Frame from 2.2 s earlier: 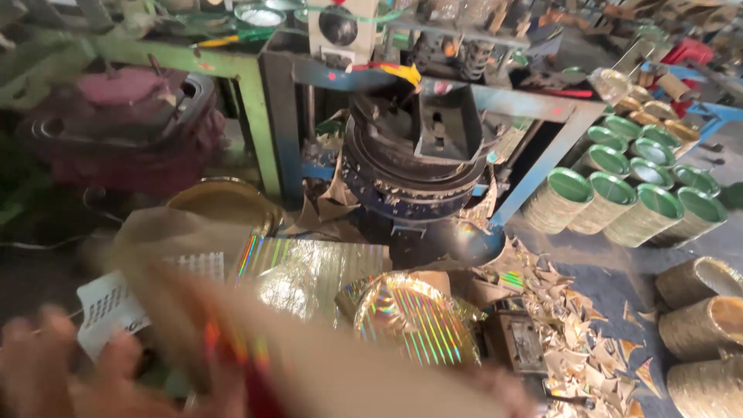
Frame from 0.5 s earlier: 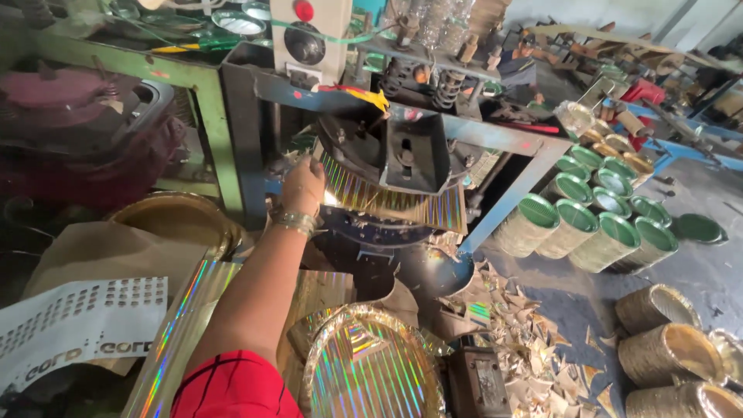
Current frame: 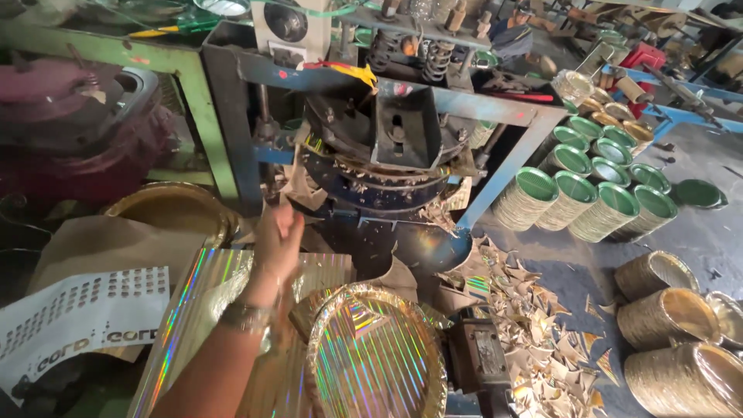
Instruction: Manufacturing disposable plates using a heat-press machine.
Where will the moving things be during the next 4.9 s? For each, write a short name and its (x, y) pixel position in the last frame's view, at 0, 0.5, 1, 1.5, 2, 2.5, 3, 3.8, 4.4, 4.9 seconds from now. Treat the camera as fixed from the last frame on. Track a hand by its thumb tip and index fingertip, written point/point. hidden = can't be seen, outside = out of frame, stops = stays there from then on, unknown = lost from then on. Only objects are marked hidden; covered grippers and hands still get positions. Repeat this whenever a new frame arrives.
holographic striped paper plate: (375, 358) (371, 376) (374, 376) outside outside outside outside outside stops
holographic striped foil sheets: (232, 325) (232, 325) (232, 325) (232, 325) (232, 325) (232, 325) (232, 325) (256, 336) (189, 321) (209, 324)
left hand: (302, 216)/(292, 215) (328, 319)/(310, 308) (334, 335)/(321, 299) (374, 343)/(373, 334) outside/(575, 407) outside outside (303, 266)/(300, 246) (299, 268)/(294, 254) (271, 264)/(282, 241)

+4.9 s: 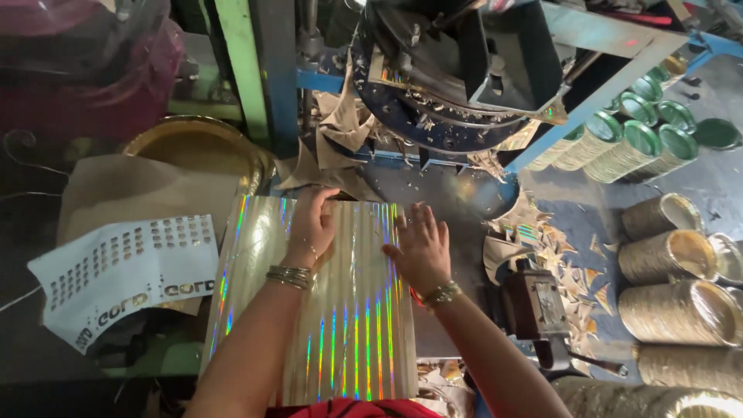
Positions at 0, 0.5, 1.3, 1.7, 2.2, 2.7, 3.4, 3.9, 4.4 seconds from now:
holographic striped foil sheets: (319, 300) (320, 296) (322, 296) (323, 297) (322, 298) (322, 299) (321, 294) (336, 259) (338, 227)
left hand: (323, 213)/(335, 188) (326, 215)/(327, 213) (332, 214)/(329, 219) (335, 216)/(332, 221) (325, 214)/(328, 210) (331, 215)/(330, 213) (334, 219)/(340, 201) (341, 214)/(343, 192) (324, 216)/(332, 197)
right hand: (387, 246)/(398, 221) (395, 242)/(394, 227) (396, 241)/(394, 231) (391, 241)/(398, 216) (396, 243)/(401, 217) (395, 240)/(399, 218) (609, 327)/(616, 312) unknown

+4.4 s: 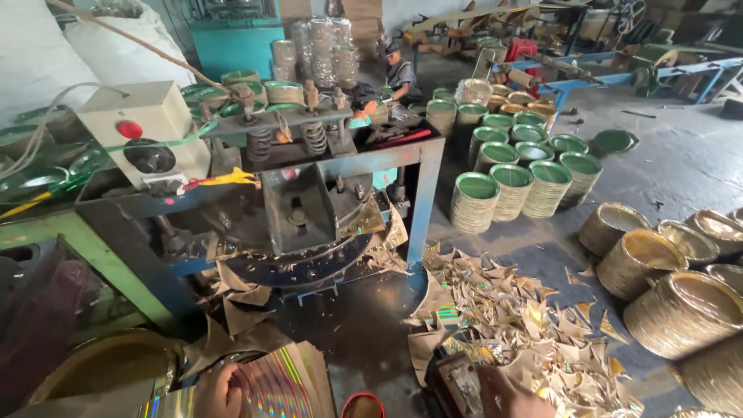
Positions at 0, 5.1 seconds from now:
right hand: (478, 370)/(478, 358) outside

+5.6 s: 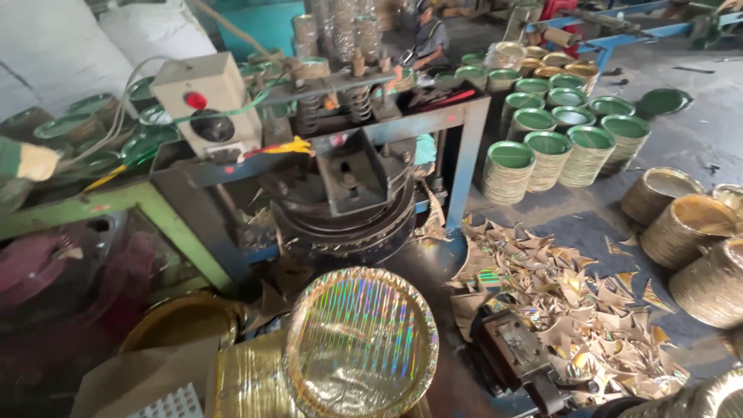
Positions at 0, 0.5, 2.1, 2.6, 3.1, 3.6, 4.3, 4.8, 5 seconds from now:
holographic striped paper plate: (361, 343) (361, 343) (361, 343) (347, 344) (347, 351) (487, 341) outside (705, 406) (705, 406)
holographic striped foil sheets: hidden (361, 368) (348, 210) hidden hidden hidden hidden hidden hidden
gold foil sheets printed GOLD: (250, 381) (250, 381) (250, 381) (250, 381) (250, 381) (250, 381) (250, 381) (327, 376) (294, 403)

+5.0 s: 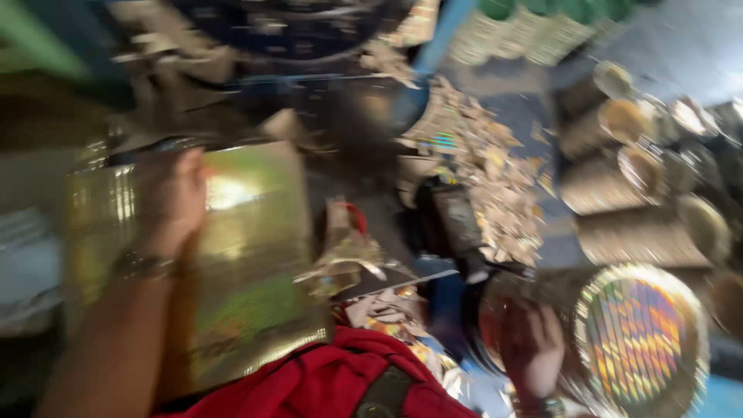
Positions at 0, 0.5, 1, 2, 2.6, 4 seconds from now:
gold foil sheets printed GOLD: (197, 273) (93, 315) (40, 336) outside outside outside
left hand: (202, 164)/(199, 161) (184, 174)/(174, 154) (178, 181)/(170, 156) (171, 181)/(171, 179) (159, 186)/(158, 190) (164, 183)/(163, 179)
right hand: (499, 315)/(504, 299) (380, 333)/(373, 310) (337, 265)/(334, 232) (269, 186)/(262, 162) (262, 199)/(252, 193) (275, 184)/(267, 171)

